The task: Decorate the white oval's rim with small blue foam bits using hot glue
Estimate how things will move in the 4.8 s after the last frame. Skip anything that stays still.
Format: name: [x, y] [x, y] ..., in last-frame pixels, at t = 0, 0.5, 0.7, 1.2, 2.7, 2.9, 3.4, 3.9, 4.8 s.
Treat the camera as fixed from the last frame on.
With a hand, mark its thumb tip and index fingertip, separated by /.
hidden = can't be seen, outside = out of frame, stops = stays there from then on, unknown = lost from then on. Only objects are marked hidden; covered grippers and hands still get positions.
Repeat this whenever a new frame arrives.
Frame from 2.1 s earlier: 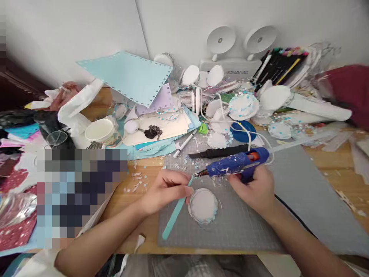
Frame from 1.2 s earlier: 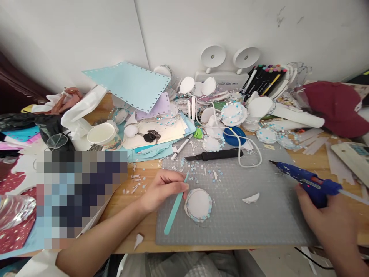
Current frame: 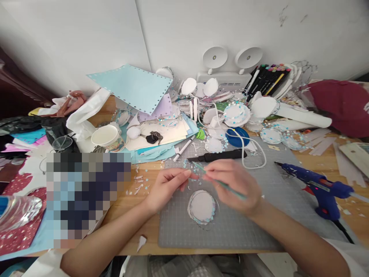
teal tweezers: [222, 185] [244, 157] [245, 157] [244, 165] [235, 168] [229, 165] [229, 166] [227, 168] [242, 174]
white oval with blue-dotted rim and wire: [202, 207] [205, 205] [201, 206] [200, 190] stops
small blue foam bit: [203, 165] [213, 161] [214, 162] [214, 175] [208, 179] [208, 179] [207, 180] hidden hidden
left hand: [190, 172]/[187, 189] [202, 196]/[207, 189] [199, 193]/[205, 192] [192, 181]/[196, 179] [192, 179]/[193, 181] stops
right hand: [207, 182]/[200, 181] [233, 155]/[235, 157] [235, 156]/[237, 159] [234, 165]/[237, 167] [224, 169]/[227, 172] [223, 166]/[225, 169] [220, 167]/[223, 171] [220, 168]/[222, 171] [229, 175]/[231, 173]

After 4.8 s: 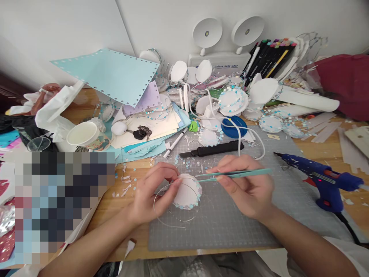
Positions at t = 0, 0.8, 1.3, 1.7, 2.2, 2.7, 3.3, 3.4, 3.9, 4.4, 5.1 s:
teal tweezers: [235, 174] [231, 166] [235, 190] [220, 166] [217, 165] [221, 163] [225, 153] [224, 153] [213, 164] [210, 171] [214, 178]
white oval with blue-dotted rim and wire: [187, 192] [187, 192] [186, 190] [187, 193] [189, 192] [189, 189] [191, 207] [193, 209] stops
left hand: [178, 181]/[180, 185] [178, 183]/[182, 185] [177, 182]/[181, 183] [177, 184]/[181, 184] [178, 183]/[181, 185] [178, 180]/[182, 181] [189, 192]/[192, 192] [193, 202]/[198, 197] [180, 178]/[184, 171] [182, 177]/[178, 181] [182, 187]/[180, 191]
right hand: [220, 175]/[222, 173] [220, 168]/[222, 167] [215, 188]/[215, 186] [212, 167]/[216, 169] [211, 160]/[214, 167] [214, 160]/[218, 165] [225, 147]/[227, 151] [222, 150]/[224, 152] [211, 170]/[214, 166] [203, 179]/[206, 174] [209, 188]/[211, 185]

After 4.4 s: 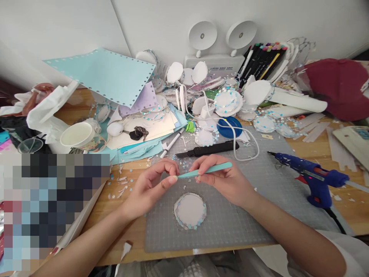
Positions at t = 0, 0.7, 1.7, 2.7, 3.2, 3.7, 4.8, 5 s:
teal tweezers: [205, 171] [209, 177] [208, 182] [217, 159] [218, 174] [218, 170] [221, 174] [220, 178]
left hand: [178, 177]/[174, 182] [178, 187]/[176, 191] [176, 193]/[172, 199] [163, 159]/[162, 158] [184, 182]/[185, 179] [173, 170]/[178, 177] [184, 182]/[188, 182] [186, 188]/[190, 187]
right hand: [199, 178]/[201, 174] [205, 187]/[206, 184] [209, 189]/[212, 187] [205, 159]/[207, 163] [211, 176]/[215, 178] [212, 170]/[216, 173] [215, 173]/[219, 177] [211, 179]/[214, 182]

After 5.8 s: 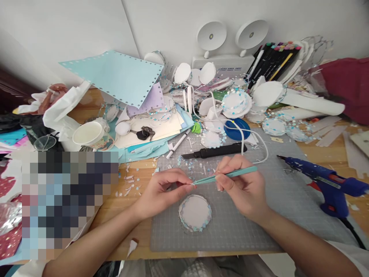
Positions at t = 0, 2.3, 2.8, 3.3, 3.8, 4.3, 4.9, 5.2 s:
blue hot glue gun: [332, 182] hidden [231, 161] [232, 163] [231, 163] [234, 166] [329, 181] [329, 179]
teal tweezers: [226, 175] [170, 203] [169, 212] [171, 211] [170, 211] [171, 212] [173, 209] [175, 205]
small blue foam bit: [193, 184] [178, 168] [183, 176] [185, 176] [185, 175] [184, 174] [182, 171] [177, 166]
left hand: [192, 188]/[196, 191] [178, 183]/[176, 199] [183, 194]/[171, 209] [183, 196]/[167, 207] [183, 196]/[167, 208] [183, 195]/[168, 208] [184, 192]/[182, 207] [180, 183]/[183, 199]

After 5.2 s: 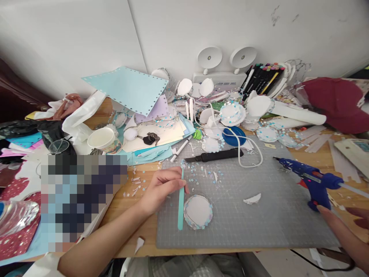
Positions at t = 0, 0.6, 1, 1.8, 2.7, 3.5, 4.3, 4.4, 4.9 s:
teal tweezers: [182, 200] [191, 198] [238, 152] [237, 152] [232, 164] [225, 164] [214, 164] [214, 164] [216, 162]
white oval with blue-dotted rim and wire: [198, 212] [198, 212] [198, 212] [198, 211] [193, 193] [193, 190] [188, 192] [188, 192] [190, 189]
small blue foam bit: [183, 166] [199, 160] [208, 157] [209, 161] [204, 178] [202, 176] hidden hidden hidden
left hand: [185, 181]/[188, 195] [182, 173]/[178, 187] [192, 179]/[196, 182] [198, 199]/[196, 198] [191, 180]/[190, 183] [191, 178]/[189, 182] [190, 176]/[186, 181] stops

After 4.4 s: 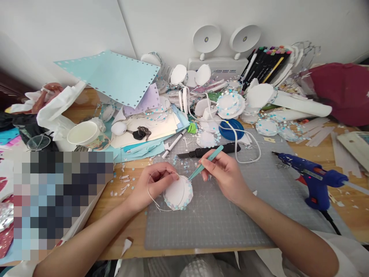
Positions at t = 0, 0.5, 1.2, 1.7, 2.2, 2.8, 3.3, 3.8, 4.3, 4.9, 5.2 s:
teal tweezers: [206, 162] [210, 160] [211, 164] [207, 165] [206, 168] [236, 147] [241, 146] [214, 157] [204, 166] [234, 147] [222, 151]
white oval with blue-dotted rim and wire: [178, 192] [179, 190] [178, 194] [179, 194] [179, 198] [178, 206] [181, 209] [182, 210] [182, 210] [182, 210] [184, 215]
left hand: [180, 174]/[176, 181] [179, 174]/[175, 180] [181, 176]/[177, 182] [181, 177]/[179, 183] [181, 182]/[176, 187] [183, 188]/[179, 194] [187, 195]/[187, 202] [185, 184]/[192, 185] [177, 174]/[175, 177] [171, 166]/[173, 175] [184, 192]/[187, 197]
right hand: [203, 160]/[202, 164] [207, 156]/[206, 160] [203, 165]/[203, 167] [201, 164]/[203, 165] [201, 165]/[202, 168] [223, 147]/[230, 145] [229, 146]/[236, 143] [217, 160]/[218, 158] [205, 171]/[206, 169] [236, 139]/[236, 145] [223, 147]/[224, 148]

